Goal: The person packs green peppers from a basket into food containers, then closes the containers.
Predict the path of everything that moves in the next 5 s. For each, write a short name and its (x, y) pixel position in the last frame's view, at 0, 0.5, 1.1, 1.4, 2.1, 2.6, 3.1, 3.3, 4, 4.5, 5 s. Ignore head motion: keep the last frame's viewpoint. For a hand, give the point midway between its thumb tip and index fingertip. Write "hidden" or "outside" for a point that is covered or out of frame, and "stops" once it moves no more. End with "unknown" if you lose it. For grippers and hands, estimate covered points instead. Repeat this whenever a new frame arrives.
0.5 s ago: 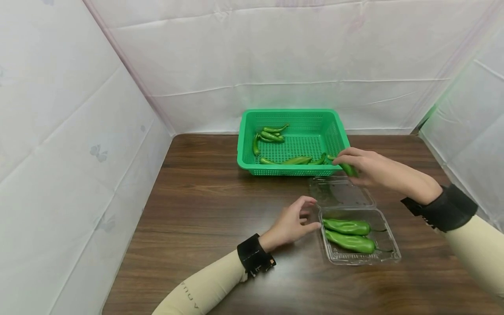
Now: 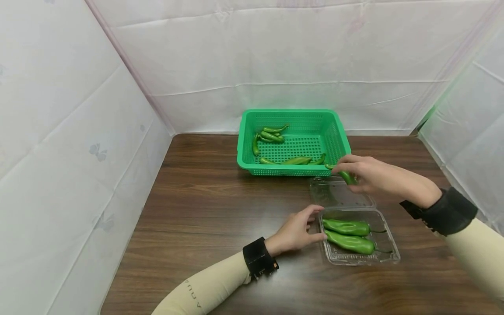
small green pepper: (346, 177) (346, 192) (346, 215) (346, 221) (345, 239) (351, 247) (351, 251) stops
right hand: (334, 182) (333, 197) (332, 224) (335, 231) (336, 243) (334, 248) (335, 253) stops

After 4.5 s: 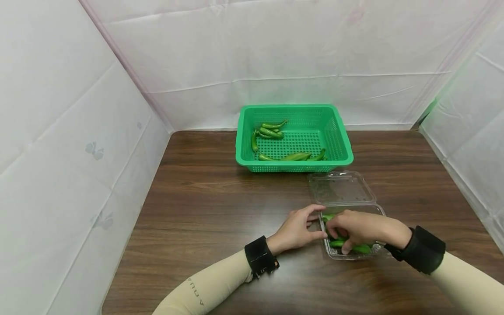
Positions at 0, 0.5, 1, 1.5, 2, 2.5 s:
left hand: (321, 222) (321, 222) (319, 221) (303, 204) (280, 187) (253, 168)
right hand: (334, 248) (333, 248) (331, 218) (322, 185) (302, 167) (288, 154)

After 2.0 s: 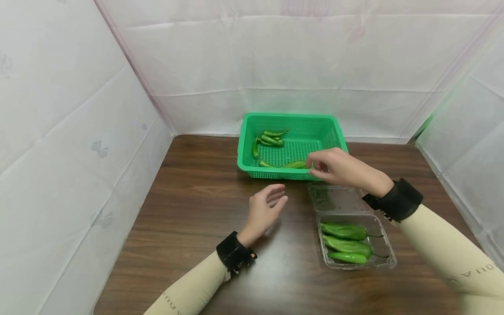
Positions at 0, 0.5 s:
left hand: (280, 192) (255, 172)
right hand: (302, 173) (290, 160)

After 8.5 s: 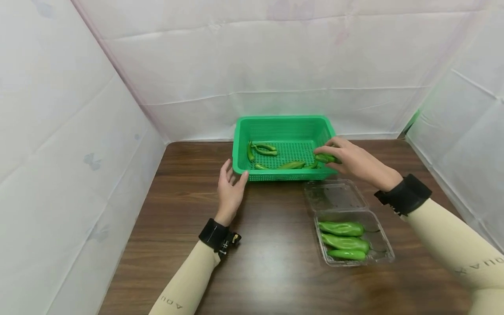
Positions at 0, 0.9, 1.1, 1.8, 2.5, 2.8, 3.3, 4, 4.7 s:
pair of small green peppers: (326, 158) (338, 178) (340, 184) (342, 200) (343, 210) (345, 215) (343, 224) stops
left hand: (232, 165) (258, 188) (272, 193) (309, 218) (323, 236) stops
right hand: (317, 162) (327, 181) (329, 187) (329, 204) (332, 215) (333, 222) (333, 228) stops

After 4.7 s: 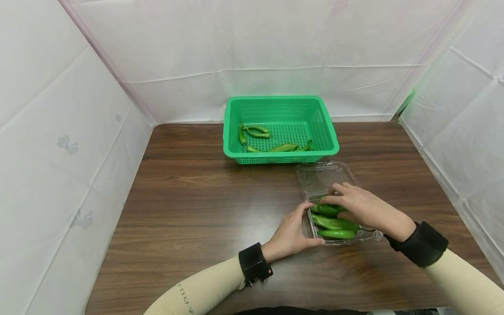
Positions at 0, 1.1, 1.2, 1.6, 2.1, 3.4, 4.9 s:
right hand: (324, 212) (324, 211) (324, 211) (325, 211) (321, 209) (314, 188) (289, 151)

